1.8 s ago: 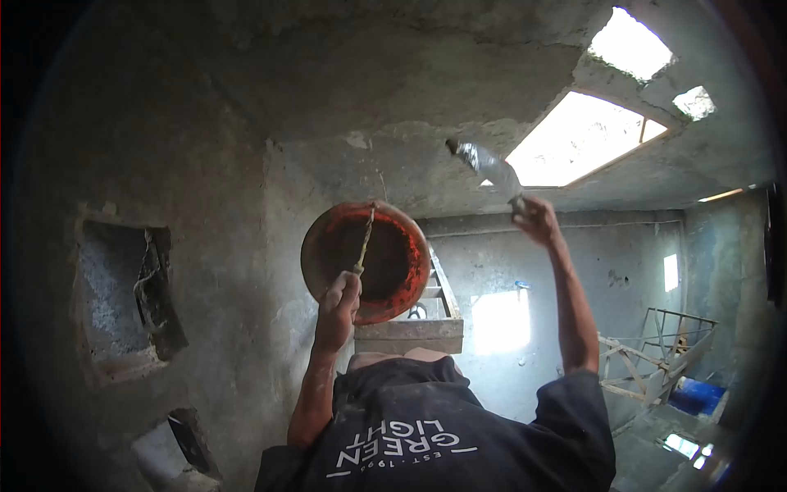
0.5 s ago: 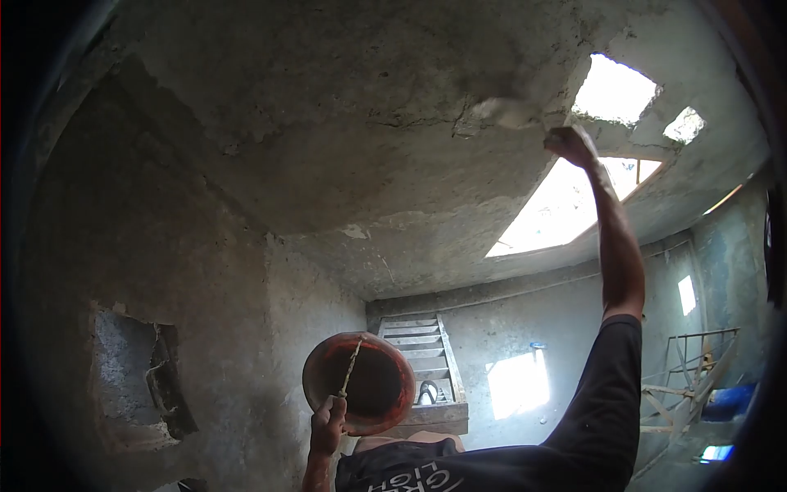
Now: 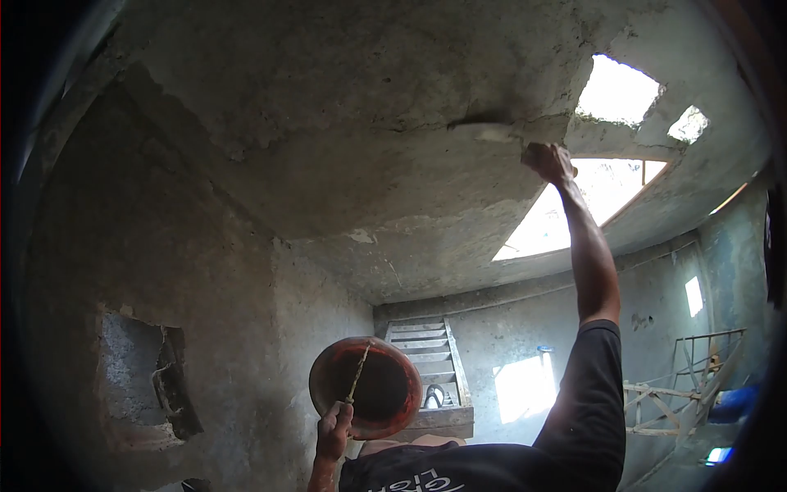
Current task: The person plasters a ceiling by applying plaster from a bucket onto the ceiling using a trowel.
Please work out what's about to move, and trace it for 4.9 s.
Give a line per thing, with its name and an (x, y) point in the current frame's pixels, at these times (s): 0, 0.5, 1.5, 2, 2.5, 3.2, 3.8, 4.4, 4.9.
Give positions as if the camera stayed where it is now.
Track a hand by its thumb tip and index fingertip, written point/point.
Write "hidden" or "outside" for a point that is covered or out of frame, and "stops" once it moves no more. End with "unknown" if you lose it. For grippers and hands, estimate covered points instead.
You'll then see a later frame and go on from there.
metal trowel with wooden handle: (497, 134) (505, 145) (530, 111) (506, 138) (523, 127) (522, 132) (520, 122) (504, 107) (481, 137)
left hand: (348, 405)/(350, 419) (352, 404)/(355, 417) (357, 402)/(359, 415) stops
right hand: (522, 156)/(530, 152) (528, 164)/(533, 158) (560, 121)/(571, 118) (526, 153)/(535, 152) (549, 145)/(556, 145) (548, 149)/(556, 150) (539, 140)/(548, 140) (526, 133)/(537, 133) (504, 158)/(512, 156)

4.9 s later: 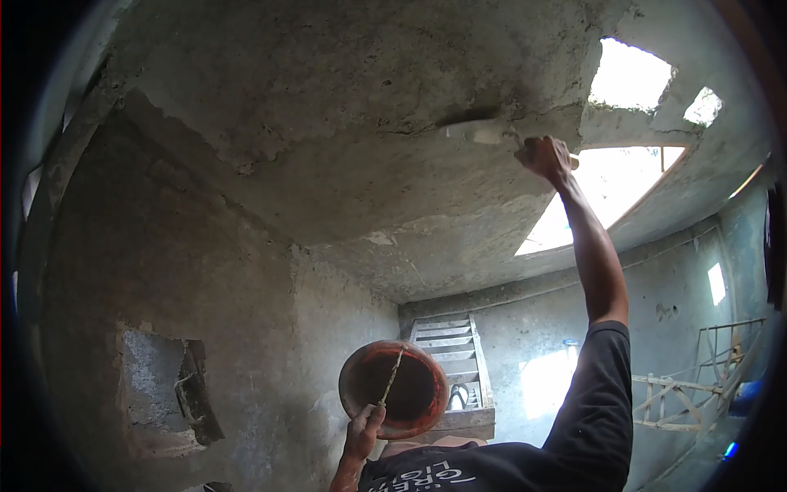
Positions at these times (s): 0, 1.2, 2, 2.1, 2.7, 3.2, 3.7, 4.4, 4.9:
orange plaster bucket: (393, 389) (372, 410) (400, 407) (399, 407) (402, 407) (393, 416) (399, 415) (400, 416) (422, 380)
metal trowel with wooden handle: (493, 133) (412, 406) (436, 403) (435, 403) (436, 407) (421, 412) (435, 403) (423, 405) (464, 359)
left hand: (380, 408)/(384, 419) (369, 418)/(375, 431) (345, 415)/(362, 421) (344, 416)/(359, 428) (351, 423)/(372, 431) (345, 431)/(364, 439) (349, 433)/(367, 442) (344, 432)/(359, 438) (366, 368)/(374, 381)
right hand: (519, 153)/(527, 151) (438, 417)/(440, 401) (452, 413)/(459, 402) (454, 413)/(460, 402) (458, 419)/(468, 410) (443, 427)/(456, 422) (460, 425)/(462, 410) (449, 430)/(454, 420) (472, 392)/(474, 387)

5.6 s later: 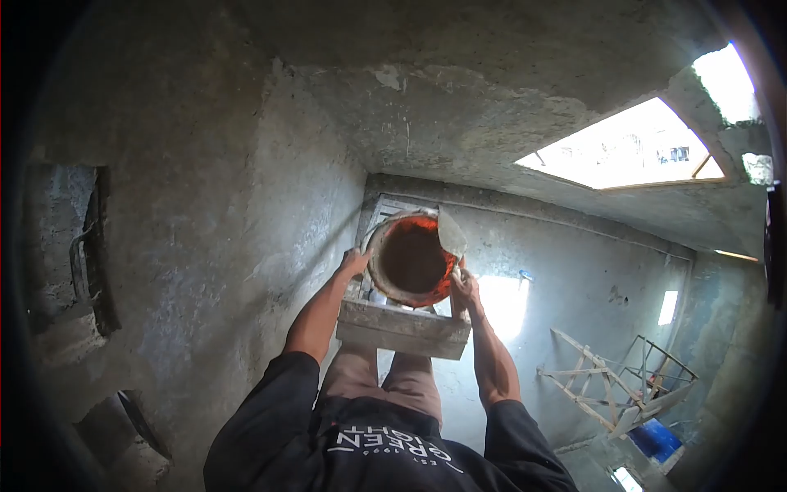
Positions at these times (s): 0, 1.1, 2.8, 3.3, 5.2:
metal trowel with wooden handle: (453, 244) (451, 243) (449, 251) (457, 249) (453, 219)
left hand: (374, 248)/(356, 249) (369, 263)/(348, 261) (371, 262)/(358, 245) (372, 268)/(364, 249) (379, 243)/(375, 245)
right hand: (451, 274)/(457, 272) (445, 272)/(448, 273) (449, 286)/(455, 281) (448, 283)/(453, 280) (451, 249)/(459, 249)

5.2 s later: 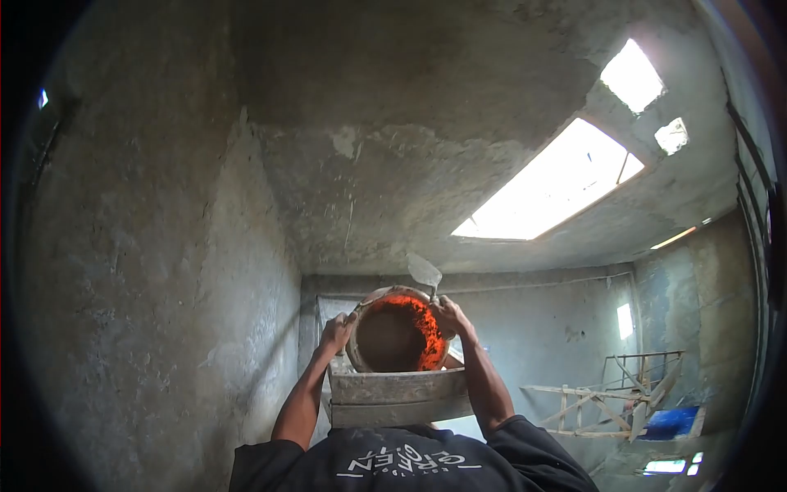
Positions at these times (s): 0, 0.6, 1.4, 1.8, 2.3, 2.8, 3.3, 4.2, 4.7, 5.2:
orange plaster bucket: (397, 332) (396, 335) (395, 335) (397, 333) (394, 324) (416, 313) (437, 307) (418, 353) (445, 394) (394, 346)
metal trowel with wooden handle: (427, 277) (428, 294) (410, 325) (412, 324) (413, 320) (429, 311) (438, 284) (450, 274) (464, 276) (458, 258)
left hand: (355, 314)/(346, 322) (350, 314)/(341, 318) (353, 320)/(339, 318) (354, 315)/(340, 314) (347, 302)/(333, 296) (430, 283)/(425, 302) (460, 299)/(446, 296) (349, 305)/(332, 306) (375, 329)/(367, 338) (297, 292)/(283, 293)
right hand: (432, 308)/(438, 307) (457, 317)/(456, 309) (438, 331)/(437, 325) (439, 335)/(441, 321) (438, 332)/(441, 320) (447, 324)/(448, 307) (457, 308)/(456, 295) (474, 330)/(468, 303) (492, 342)/(481, 317) (490, 328)/(479, 310)

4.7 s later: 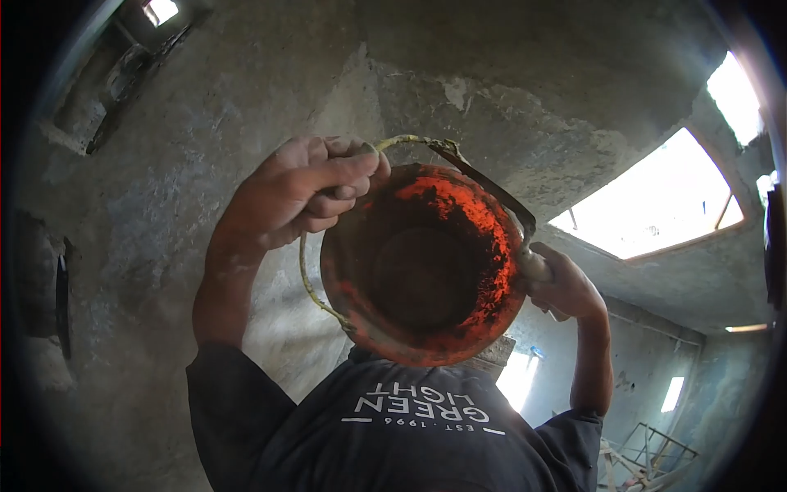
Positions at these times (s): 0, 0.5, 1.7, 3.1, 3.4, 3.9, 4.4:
orange plaster bucket: (424, 264) (430, 259) (454, 254) (439, 251) (439, 247) (442, 241) (442, 239)
metal trowel with wooden handle: (514, 209) (517, 197) (490, 259) (609, 97) (626, 35) (602, 40) (621, 14)
left hand: (372, 152)/(373, 176) (359, 177)/(349, 179) (425, 158)/(408, 164) (371, 164)/(360, 179) (371, 166)/(360, 182) (378, 167)/(366, 183) (379, 171)/(366, 183)
right hand: (521, 288)/(521, 262) (527, 278)/(524, 260) (529, 277)/(514, 263) (621, 147)/(624, 129) (624, 71)/(622, 71) (598, 63)/(591, 73) (617, 40)/(608, 48)

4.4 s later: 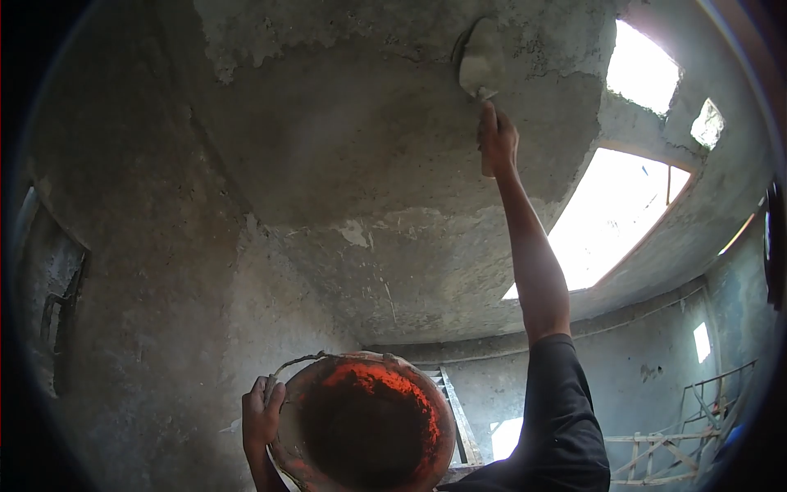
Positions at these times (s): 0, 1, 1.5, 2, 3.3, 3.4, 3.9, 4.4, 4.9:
metal trowel with wooden handle: (481, 70) (413, 129) (494, 132) (465, 94) (488, 124) (489, 128) (491, 132) (392, 113) (504, 104)
right hand: (486, 109)/(480, 123) (437, 156)/(443, 158) (498, 163)/(502, 163) (466, 127)/(467, 130) (485, 154)/(489, 158) (487, 161)/(491, 163) (489, 163)/(490, 169) (410, 144)/(416, 154) (484, 152)/(487, 146)

